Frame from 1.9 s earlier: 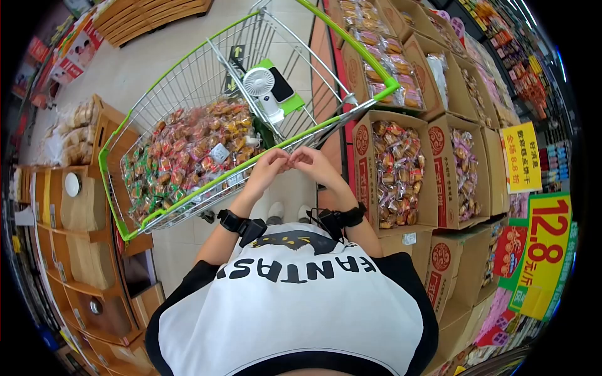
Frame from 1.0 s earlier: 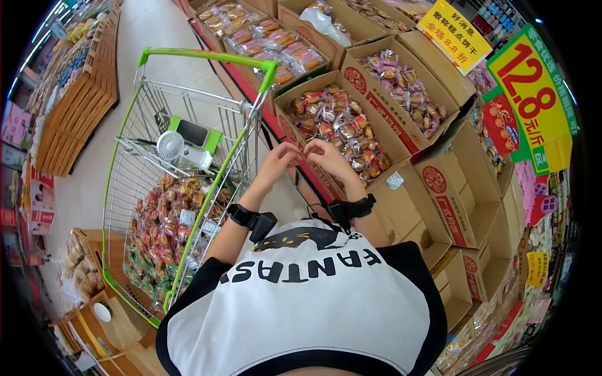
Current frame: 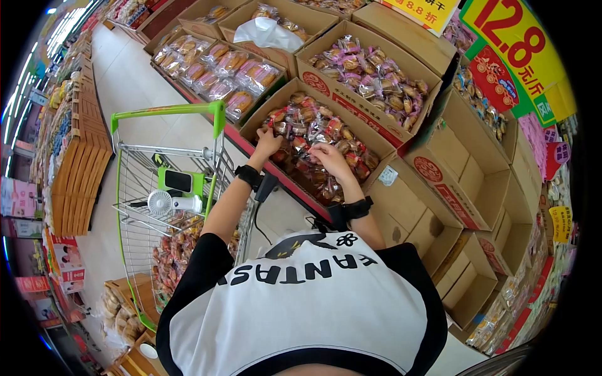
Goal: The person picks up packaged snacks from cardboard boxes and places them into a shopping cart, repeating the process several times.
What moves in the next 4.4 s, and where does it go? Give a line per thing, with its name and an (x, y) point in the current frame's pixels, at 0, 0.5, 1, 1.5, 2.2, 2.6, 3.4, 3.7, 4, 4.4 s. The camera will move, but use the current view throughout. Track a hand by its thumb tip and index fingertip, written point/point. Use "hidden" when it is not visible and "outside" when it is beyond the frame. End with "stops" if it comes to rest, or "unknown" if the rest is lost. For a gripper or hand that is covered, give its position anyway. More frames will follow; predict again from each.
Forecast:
wrapped pastry with red stripe: (269, 126) (271, 123) (314, 141) (325, 141) (325, 139) (322, 141) (294, 174) (292, 180) (291, 176) (292, 164)
wrapped pastry with red stripe: hidden hidden hidden (284, 120) (282, 126) (292, 120) (286, 156) (285, 161) (287, 168) (290, 159)
left hand: (280, 134)/(272, 128) (271, 131)/(274, 129) (288, 146)/(301, 146) (288, 126)/(289, 118) (289, 131)/(294, 131) (292, 125)/(291, 119) (292, 169)/(301, 128) (291, 171)/(302, 136) (280, 134)/(278, 119) (286, 169)/(278, 145)
right hand: (312, 147)/(310, 150) (310, 148)/(307, 150) (322, 133)/(315, 130) (328, 136)/(329, 129) (323, 144)/(327, 127) (319, 145)/(323, 130) (308, 145)/(290, 154) (294, 166)/(286, 164) (293, 163)/(285, 157) (299, 151)/(291, 146)

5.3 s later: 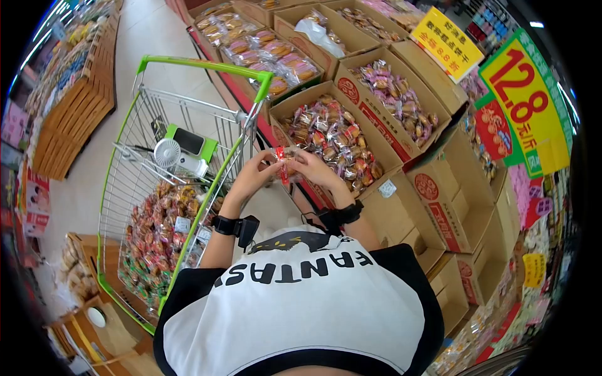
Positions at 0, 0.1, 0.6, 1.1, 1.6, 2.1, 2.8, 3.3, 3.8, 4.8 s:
wrapped pastry with red stripe: (283, 164) (274, 168) (221, 196) (180, 225) (178, 254) (120, 258) hidden hidden hidden hidden
wrapped pastry with red stripe: (281, 161) (272, 165) (218, 194) (177, 223) (175, 252) (108, 254) hidden hidden hidden hidden
left hand: (280, 163)/(277, 158) (270, 166)/(268, 161) (211, 196)/(210, 188) (171, 231)/(171, 225) (171, 260)/(173, 256) (115, 276)/(112, 271) (164, 249)/(166, 243) (184, 220)/(186, 216) (222, 183)/(225, 182) (296, 155)/(293, 158)
right hand: (289, 161)/(284, 150) (279, 166)/(274, 156) (222, 198)/(217, 183) (178, 223)/(178, 209) (172, 248)/(178, 241) (123, 248)/(116, 237) (176, 247)/(171, 245) (193, 221)/(189, 220) (232, 188)/(229, 187) (309, 154)/(305, 156)

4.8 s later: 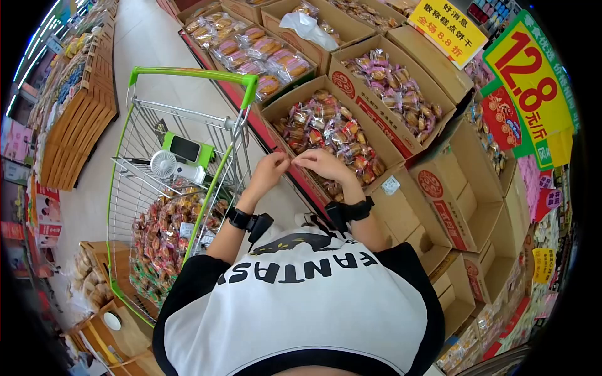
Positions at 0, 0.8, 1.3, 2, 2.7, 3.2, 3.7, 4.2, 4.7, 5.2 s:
wrapped pastry with red stripe: hidden hidden hidden hidden hidden (297, 122) (301, 122) (313, 140) (322, 153) (321, 153)
left hand: (287, 160)/(285, 163) (305, 133)/(304, 125) (303, 145)/(312, 132) (303, 144)/(309, 130) (303, 140)/(308, 133) (299, 139)/(302, 127) (306, 129)/(302, 122) (305, 131)/(305, 126) (306, 138)/(308, 123) (304, 145)/(311, 129)
right hand: (299, 159)/(296, 161) (341, 139)/(340, 136) (341, 140)/(339, 138) (338, 143)/(336, 141) (335, 145)/(333, 141) (334, 144)/(332, 142) (333, 144)/(331, 143) (317, 144)/(325, 135) (327, 148)/(327, 149) (310, 170)/(307, 167)

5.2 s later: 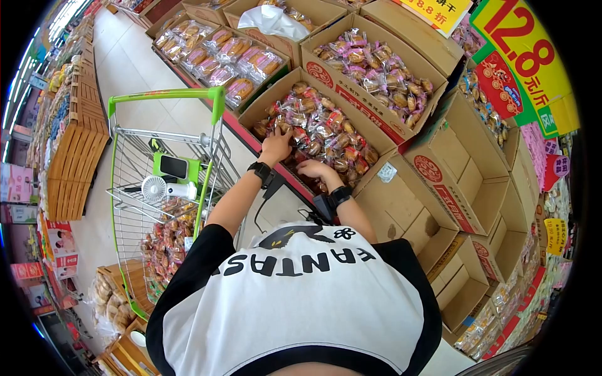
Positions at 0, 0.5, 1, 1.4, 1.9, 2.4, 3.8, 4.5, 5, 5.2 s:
wrapped pastry with red stripe: (305, 152) (303, 152) (302, 152) (293, 150) (287, 151) (272, 159) (215, 223) (193, 259) (180, 276) (182, 281)
wrapped pastry with red stripe: (280, 127) (281, 125) (286, 121) (269, 131) (256, 150) (242, 161) (200, 231) (187, 261) (179, 277) (182, 281)
left hand: (288, 145)/(292, 128) (286, 137)/(285, 125) (285, 126)/(280, 117) (265, 137)/(259, 127) (257, 162)/(239, 134) (232, 170)/(222, 151) (193, 236)/(187, 228) (183, 265)/(173, 260) (171, 284)/(168, 281) (175, 289)/(175, 288)
right hand: (297, 170)/(295, 167) (296, 169)/(295, 166) (301, 156)/(300, 146) (304, 150)/(302, 137) (295, 158)/(292, 135) (281, 166)/(274, 142) (206, 205)/(203, 210) (194, 264)/(181, 248) (176, 276)/(172, 267) (175, 276)/(173, 264)

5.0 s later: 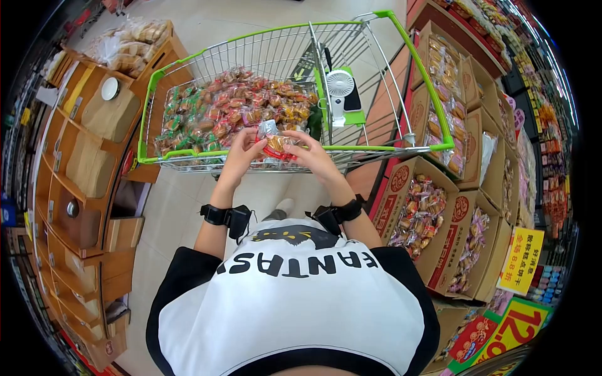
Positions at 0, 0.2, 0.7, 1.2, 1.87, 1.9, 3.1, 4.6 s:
wrapped pastry with red stripe: (281, 148) (265, 147) (223, 104) hidden hidden hidden hidden hidden
wrapped pastry with red stripe: (274, 145) (259, 145) (207, 109) hidden hidden hidden hidden hidden
left hand: (264, 138)/(261, 130) (249, 140)/(245, 138) (195, 112)/(192, 110) (218, 135)/(224, 133) (292, 130)/(297, 130) (295, 130)/(299, 130) (392, 190)/(395, 192) (409, 186)/(413, 184)
right hand: (287, 145)/(286, 134) (274, 140)/(279, 130) (234, 105)/(239, 89) (262, 124)/(254, 124) (322, 138)/(314, 136) (327, 138)/(318, 137) (429, 203)/(426, 197) (437, 235)/(434, 231)

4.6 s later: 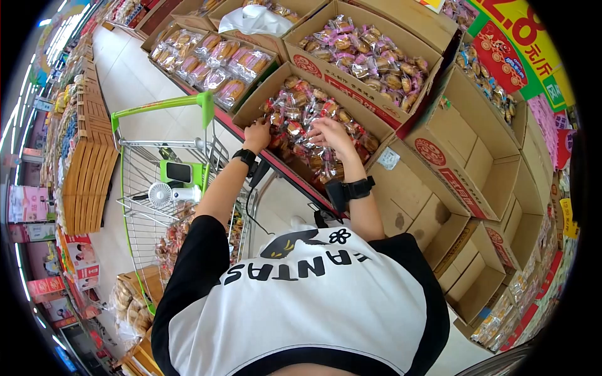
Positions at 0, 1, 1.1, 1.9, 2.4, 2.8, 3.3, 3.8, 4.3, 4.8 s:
wrapped pastry with red stripe: (270, 122) (295, 124) (300, 126) (318, 117) stops
left hand: (266, 132)/(267, 124) (279, 107)/(285, 118) (283, 112)/(289, 120) (278, 138)/(278, 120) (279, 139)/(274, 127) (278, 141)/(277, 126) (278, 142)/(277, 130) (276, 140)/(279, 127) (275, 143)/(279, 136) (283, 127)/(276, 122)
right hand: (314, 120)/(312, 121) (304, 119)/(302, 123) (306, 119)/(306, 118) (316, 118)/(322, 114) stops

